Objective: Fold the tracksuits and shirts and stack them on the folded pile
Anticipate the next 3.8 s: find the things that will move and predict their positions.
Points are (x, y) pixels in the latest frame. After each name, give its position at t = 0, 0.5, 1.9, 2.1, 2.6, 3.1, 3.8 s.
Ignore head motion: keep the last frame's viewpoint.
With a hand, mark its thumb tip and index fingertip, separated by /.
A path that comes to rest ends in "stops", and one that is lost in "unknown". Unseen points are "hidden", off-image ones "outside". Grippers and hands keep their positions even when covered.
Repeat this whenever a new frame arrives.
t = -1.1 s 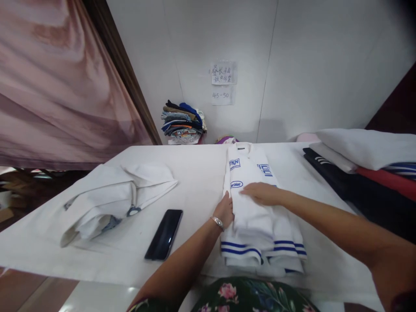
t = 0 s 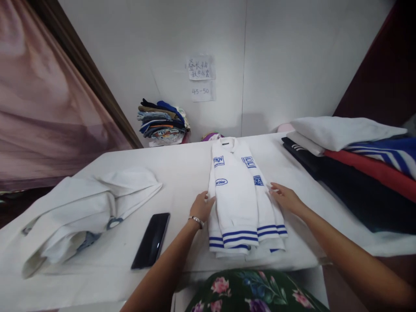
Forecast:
left hand: (214, 198)/(208, 192) (215, 196)/(212, 192) (224, 206)/(225, 197) stops
right hand: (270, 191)/(268, 184) (261, 192)/(258, 183) (233, 158)/(234, 158) (231, 156)/(233, 156) (220, 166)/(220, 161) (246, 155)/(247, 154) (255, 171)/(259, 166)

